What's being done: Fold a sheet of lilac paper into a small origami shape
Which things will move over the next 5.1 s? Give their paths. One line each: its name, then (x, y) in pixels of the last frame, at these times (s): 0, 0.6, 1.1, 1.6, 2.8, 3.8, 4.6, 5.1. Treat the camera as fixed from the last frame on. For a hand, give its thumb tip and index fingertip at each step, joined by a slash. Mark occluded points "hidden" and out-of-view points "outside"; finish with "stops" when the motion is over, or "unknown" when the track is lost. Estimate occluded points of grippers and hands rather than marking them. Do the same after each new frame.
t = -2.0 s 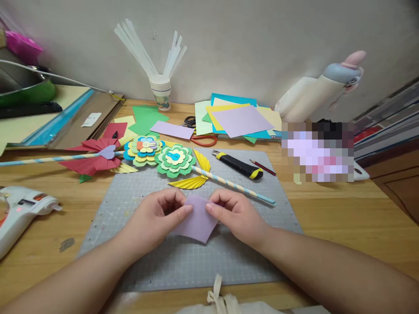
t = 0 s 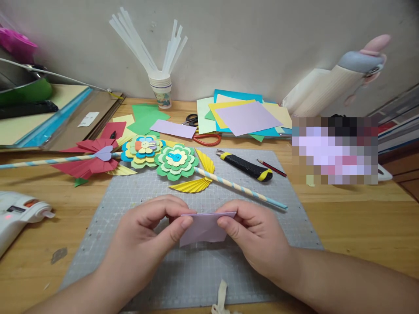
folded lilac paper: (205, 228) (206, 228) (207, 232) (205, 229) (201, 235) (199, 241) (193, 223) (196, 225)
left hand: (192, 218)/(191, 225) (190, 216)/(190, 209) (183, 219)/(196, 220) (190, 216)/(189, 228) (190, 220)/(184, 230) (192, 225)/(188, 234) (191, 219)/(186, 233) (194, 230)/(210, 229)
right hand: (216, 218)/(213, 224) (216, 217)/(211, 223) (215, 216)/(211, 221) (213, 219)/(214, 210) (206, 224)/(204, 229) (209, 236)/(202, 224) (208, 224)/(215, 222) (215, 228)/(221, 219)

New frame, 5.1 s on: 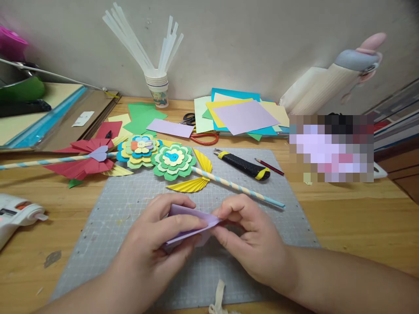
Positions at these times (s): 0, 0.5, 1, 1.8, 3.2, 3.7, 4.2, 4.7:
folded lilac paper: (192, 226) (199, 222) (194, 238) (198, 235) (188, 224) (193, 236) (193, 236) (202, 227)
left hand: (190, 231)/(207, 230) (181, 220)/(190, 219) (185, 243)/(199, 253) (192, 236)/(208, 246) (181, 233)/(189, 240) (180, 227)/(187, 233) (183, 228)/(188, 232) (191, 233)/(199, 237)
right hand: (212, 228)/(218, 219) (212, 225)/(210, 231) (211, 257)/(198, 253) (209, 238)/(195, 233) (211, 239)/(202, 241) (214, 229)/(207, 227) (205, 235)/(202, 230) (211, 235)/(208, 238)

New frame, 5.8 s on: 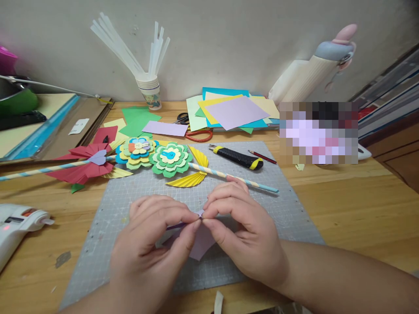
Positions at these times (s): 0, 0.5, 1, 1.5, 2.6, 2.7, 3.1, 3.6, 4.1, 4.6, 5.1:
folded lilac paper: (200, 235) (200, 231) (203, 217) (202, 219) (200, 220) (200, 221) (205, 235) (196, 237) (200, 238) stops
left hand: (191, 220)/(198, 224) (191, 219)/(195, 208) (192, 209)/(193, 213) (189, 207)/(191, 208) (188, 212)/(185, 221) (187, 209)/(184, 220) (193, 216)/(183, 229) (186, 218)/(179, 229) stops
right hand: (208, 216)/(206, 225) (213, 210)/(210, 213) (209, 206)/(212, 198) (209, 202)/(207, 202) (203, 204)/(207, 207) (202, 203)/(206, 207) (195, 211)/(198, 212) (199, 274)/(189, 251) (220, 226)/(205, 206) (220, 276)/(201, 269) outside

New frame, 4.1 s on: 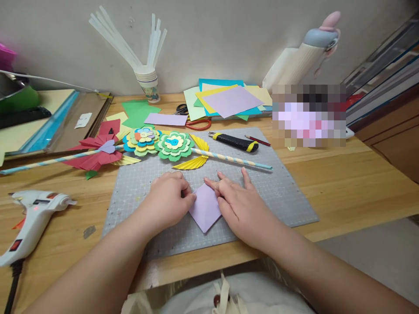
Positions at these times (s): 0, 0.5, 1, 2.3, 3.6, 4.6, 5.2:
folded lilac paper: (206, 208) (206, 207) (206, 206) (204, 208) (211, 166) (213, 174) (219, 159)
left hand: (194, 195)/(187, 202) (194, 194)/(187, 202) (193, 194)/(187, 202) (194, 195)/(187, 203) (196, 168)/(194, 178) (195, 175)/(193, 184) (197, 170)/(201, 171)
right hand: (221, 196)/(207, 182) (224, 232)/(207, 230) (232, 263)/(210, 259) (226, 226)/(224, 225) (202, 165)/(203, 174) (202, 176)/(198, 184) (211, 157)/(209, 167)

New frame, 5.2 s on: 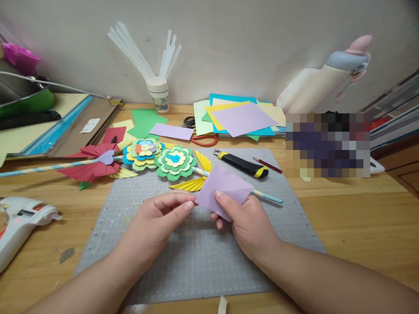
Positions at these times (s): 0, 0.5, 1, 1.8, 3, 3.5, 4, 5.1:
folded lilac paper: (223, 191) (225, 196) (221, 204) (217, 204) (198, 187) (203, 198) (197, 196) (210, 206)
left hand: (196, 202)/(200, 201) (202, 206)/(204, 202) (205, 211)/(200, 218) (201, 212)/(194, 226) (206, 211)/(201, 223) (216, 224)/(213, 238) (215, 221)/(200, 243) (192, 212)/(184, 236)
right hand: (214, 190)/(211, 197) (211, 197)/(209, 203) (207, 207)/(203, 210) (207, 206)/(202, 207) (202, 211)/(204, 221) (201, 218)/(214, 239) (198, 223)/(206, 233) (217, 202)/(207, 214)

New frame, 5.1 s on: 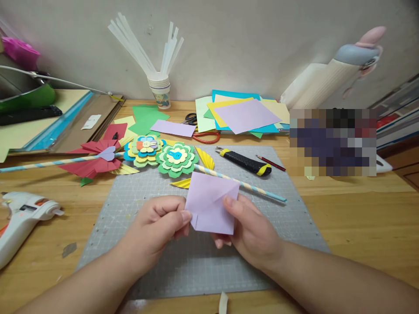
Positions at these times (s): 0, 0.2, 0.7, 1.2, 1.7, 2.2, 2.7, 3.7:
folded lilac paper: (212, 203) (210, 196) (209, 200) (197, 200) (208, 206) (208, 209) (206, 208) (197, 205)
left hand: (194, 209)/(185, 234) (188, 199)/(179, 226) (193, 208)/(180, 231) (186, 183)/(183, 177) (201, 212)/(201, 178) (195, 192)/(190, 179) (183, 183)/(179, 179) (185, 191)/(184, 185)
right hand: (219, 199)/(208, 211) (213, 199)/(208, 206) (212, 199)/(208, 211) (204, 199)/(210, 210) (205, 204)/(208, 210) (211, 203)/(207, 206) (211, 194)/(207, 205) (208, 192)/(221, 204)

